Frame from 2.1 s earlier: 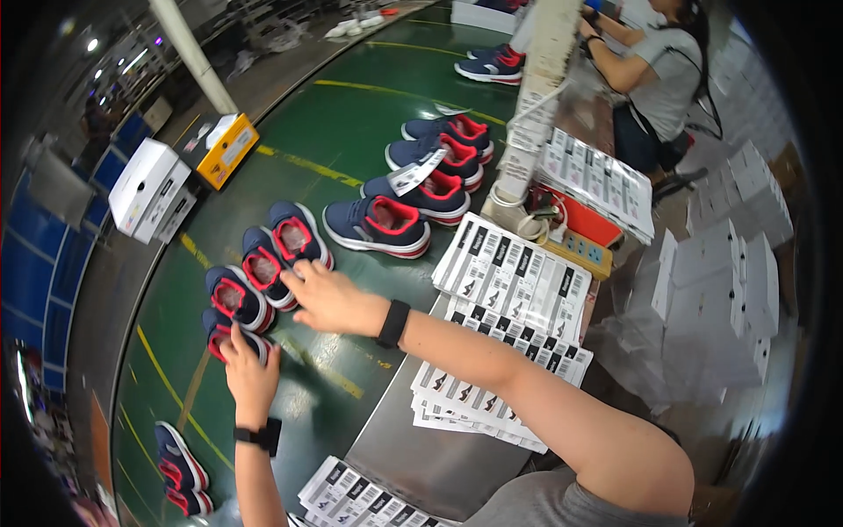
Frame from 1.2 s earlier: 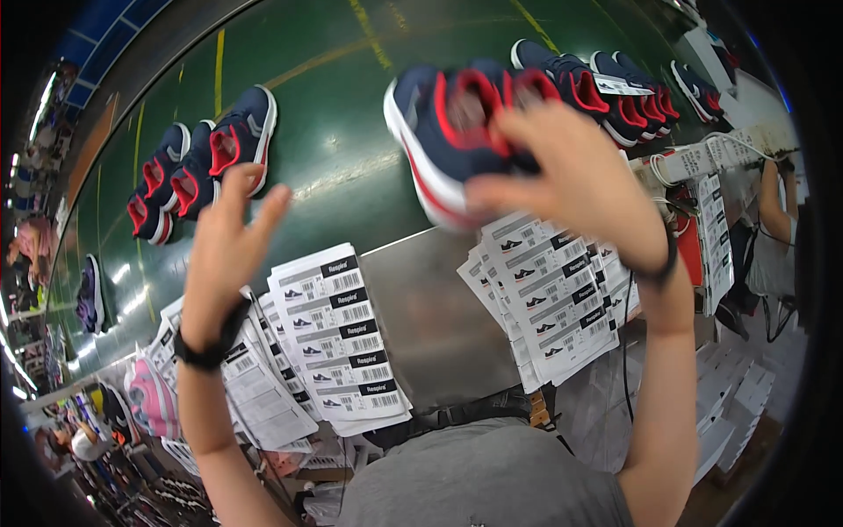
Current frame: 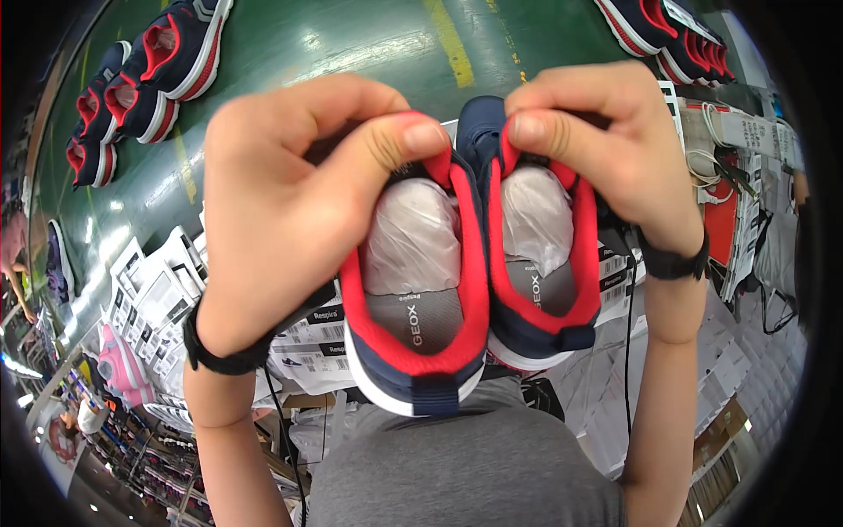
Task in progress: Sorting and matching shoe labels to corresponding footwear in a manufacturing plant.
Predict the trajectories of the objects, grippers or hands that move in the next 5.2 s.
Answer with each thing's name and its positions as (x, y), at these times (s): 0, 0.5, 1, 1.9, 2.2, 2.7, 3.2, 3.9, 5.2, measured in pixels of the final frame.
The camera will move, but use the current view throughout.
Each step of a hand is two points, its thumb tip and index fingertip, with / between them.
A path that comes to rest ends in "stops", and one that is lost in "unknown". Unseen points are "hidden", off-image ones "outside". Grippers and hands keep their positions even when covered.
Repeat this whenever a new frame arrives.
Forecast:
large navy and red sneaker pair: (472, 257) (457, 245) (406, 120) outside stops
nearly empty label backing sheet: (189, 327) (189, 327) (189, 327) (206, 335) (223, 324) (95, 411) (41, 356) (152, 321) (750, 138)
single shoe label sticker: hidden hidden hidden hidden hidden (94, 451) (98, 131) hidden hidden
left hand: (421, 140)/(406, 134) (372, 300)/(410, 205) (340, 165)/outside (215, 360)/(191, 357) (247, 354)/(219, 342) (214, 441)/(195, 442) (290, 419)/(193, 438) (189, 387)/(161, 360) (200, 375)/(195, 355)
right hand: (509, 141)/(514, 133) (545, 256)/(520, 183) unknown

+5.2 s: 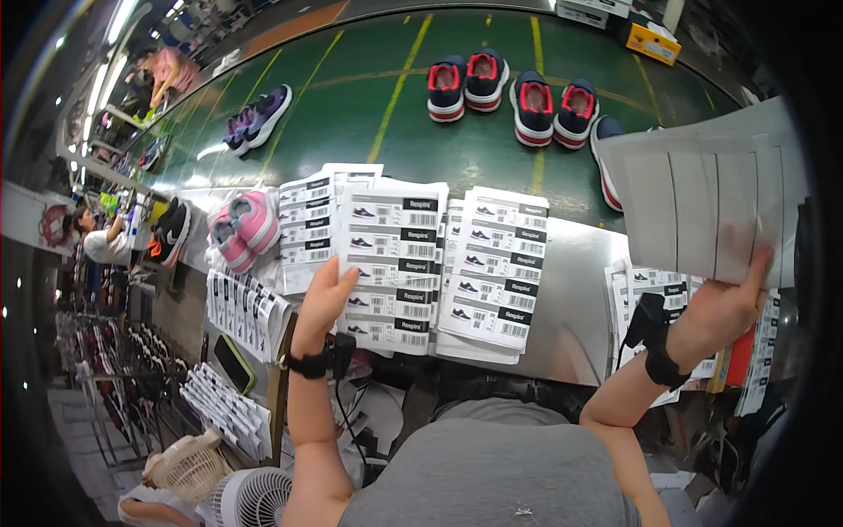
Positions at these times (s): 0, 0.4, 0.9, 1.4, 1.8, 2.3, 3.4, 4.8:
navy and red sneaker pair: (553, 111) (553, 111) (553, 111) (553, 111) (553, 111) (553, 111) (553, 111) (624, 151)
small navy and red sneaker pair: (466, 84) (466, 84) (466, 84) (466, 84) (466, 84) (466, 84) (520, 79) (496, 94)
pink sneaker pair: (245, 229) (245, 229) (237, 199) (230, 216) (248, 201) (238, 214) stops
nearly empty label backing sheet: (705, 198) (644, 213) (753, 397) hidden hidden hidden hidden hidden
left hand: (362, 271)/(367, 258) (292, 247)/(259, 226) (235, 206)/(220, 205) (208, 217)/(199, 204) (249, 207)/(235, 181) (468, 320)/(469, 278) (533, 107)/(516, 81) (634, 143)/(619, 132)
right hand: (727, 253)/(756, 238) (693, 241)/(720, 222) (751, 408)/(763, 401) outside (686, 408)/(681, 408) (665, 399)/(666, 402) (673, 377)/(692, 358) (666, 379)/(684, 362)

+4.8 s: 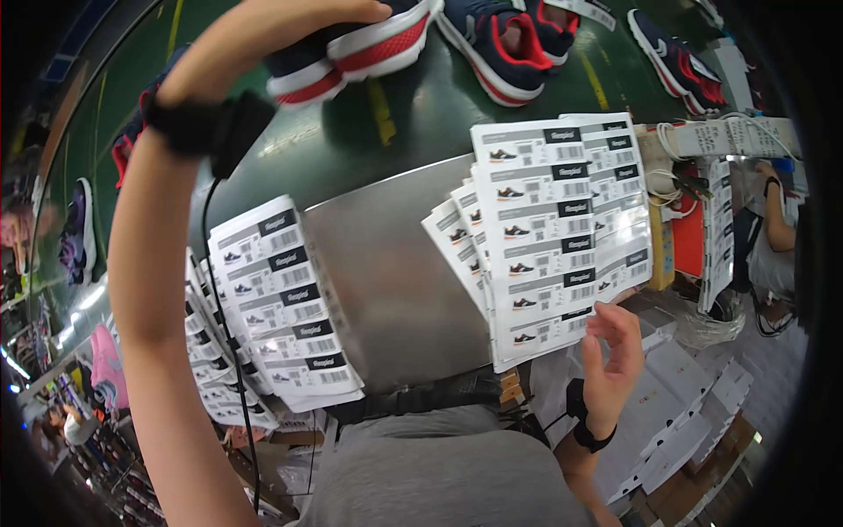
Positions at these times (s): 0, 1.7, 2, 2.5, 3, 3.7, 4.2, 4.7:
navy and red sneaker pair: (353, 50) (356, 311) (366, 312) (334, 241) (345, 68) (364, 64) stops
size 30 label sheet: (197, 352) (197, 352) (197, 352) (197, 352) (197, 352) (230, 385) (134, 383) (160, 440)
left hand: (365, 26)/(345, 19) (313, 340)/(307, 323) (278, 358)/(285, 297) (216, 276)/(180, 136) (262, 159)/(253, 118) (205, 317)/(199, 325) (140, 458)/(70, 432) (164, 444)/(144, 414)
right hand: (576, 339)/(599, 307) (375, 350)/(366, 332) (421, 335)/(357, 284) (497, 192)/(466, 38) (386, 72)/(371, 32) (242, 352)/(256, 322) (152, 353)/(150, 344) (115, 406)/(89, 342)

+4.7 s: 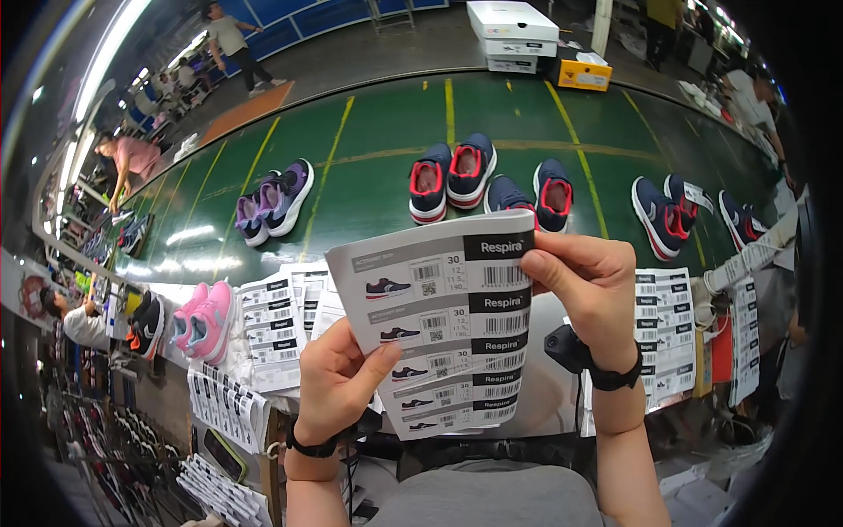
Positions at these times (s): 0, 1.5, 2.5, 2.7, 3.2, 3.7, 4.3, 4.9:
small navy and red sneaker pair: (452, 177) (469, 171) (452, 206) stops
single shoe label sticker: (441, 267) (581, 189) stops
size 39 label sheet: (659, 329) (659, 329) (646, 317) (594, 368) (594, 340) (596, 330) hidden hidden
size 38 label sheet: hidden hidden hidden (627, 350) (624, 357) (659, 353) (549, 363) (555, 366)
left hand: (396, 351)/(395, 323) (476, 188)/(460, 167) (580, 375)/(573, 343) (548, 343)/(526, 319) (557, 345)/(548, 333) (548, 320)/(556, 324) (539, 341)/(531, 325) (539, 354)/(524, 321)
right hand: (525, 262)/(515, 237) (672, 255)/(682, 242) (624, 399)/(629, 387) (617, 418)/(618, 402) (636, 380)/(653, 366) (666, 395)/(678, 382) (649, 389)/(665, 373) (660, 394)/(667, 381)

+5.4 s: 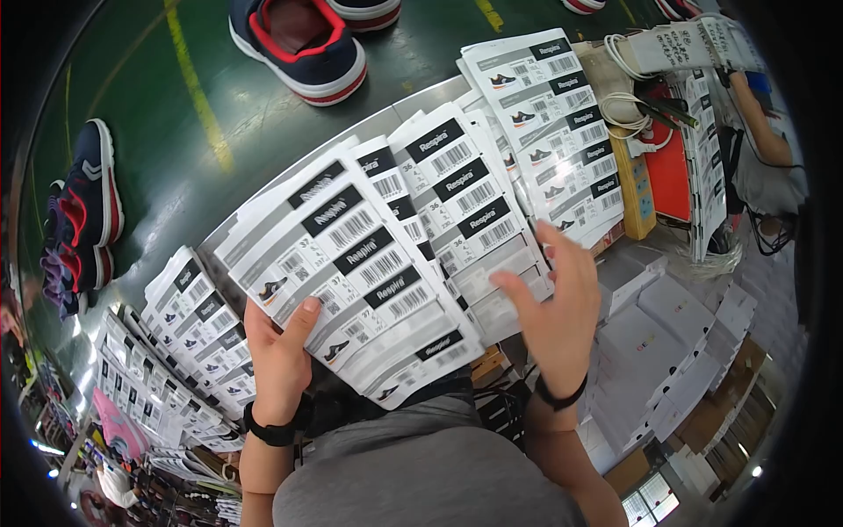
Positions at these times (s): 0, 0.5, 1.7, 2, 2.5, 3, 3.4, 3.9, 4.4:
size 37 label sheet: (366, 290) (346, 290) hidden hidden hidden hidden hidden hidden hidden
half-used size 36 label sheet: (474, 217) (526, 198) (294, 291) (425, 269) (407, 270) hidden hidden hidden hidden
stack of mostly used label sheets: hidden (430, 199) (463, 260) (659, 242) (550, 217) (486, 432) (391, 256) (452, 224) (431, 221)
left hand: (307, 301)/(281, 266) (295, 295)/(277, 255) (215, 311)/(203, 268) (369, 238)/(360, 193) (374, 237)/(368, 185) (434, 404)/(380, 356) (369, 247)/(366, 221) (446, 205)/(414, 251) (262, 307)/(207, 248)
right hand: (488, 289)/(529, 247) (573, 246)/(588, 229) (511, 301)/(529, 260) (624, 312)/(645, 241) (552, 283)/(566, 228) (552, 375)/(541, 272) (497, 222)/(523, 166) (572, 187)/(576, 165) (501, 283)/(513, 251)

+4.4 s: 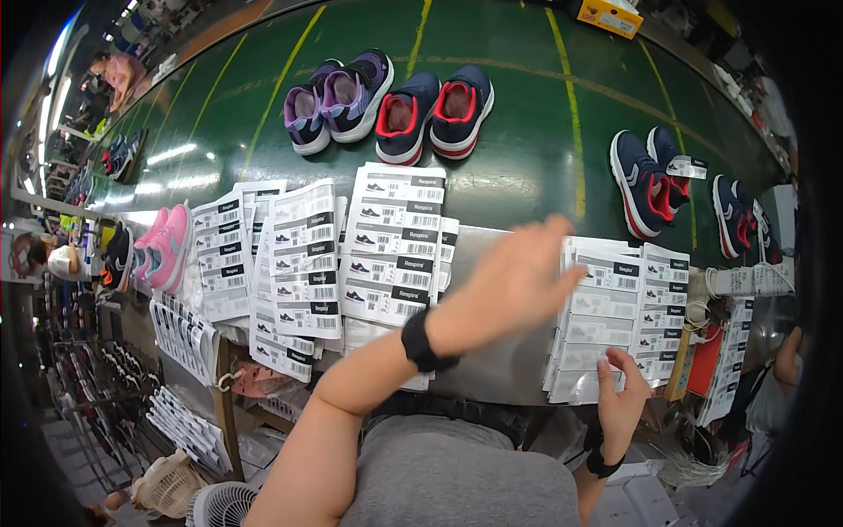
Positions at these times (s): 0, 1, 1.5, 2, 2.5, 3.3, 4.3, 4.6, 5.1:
small navy and red sneaker pair: (433, 115) (433, 115) (463, 109) (456, 209) (433, 284) stops
stack of mostly used label sheets: (597, 320) (597, 320) (597, 320) (597, 320) (597, 320) (589, 309) (581, 316) (614, 319) (631, 332)
stack of full label sheets: (661, 314) (661, 314) (661, 314) (661, 314) (661, 314) (656, 328) (620, 313) (644, 316) (649, 327)
left hand: (577, 273)/(564, 235) (346, 356)/(342, 305) (462, 157)/(456, 104) (427, 276)/(431, 222) (444, 421)/(468, 390) (570, 326)/(547, 297) (569, 332)/(567, 312) (590, 365)/(592, 329) (365, 321)/(376, 269)
right hand: (604, 364)/(614, 352) (452, 281)/(463, 228) (553, 344)/(591, 313) (593, 374)/(611, 343) (658, 335)/(680, 332) (648, 342)/(664, 340) (610, 330)/(613, 312) (643, 346)/(645, 324) (666, 357)/(681, 337)

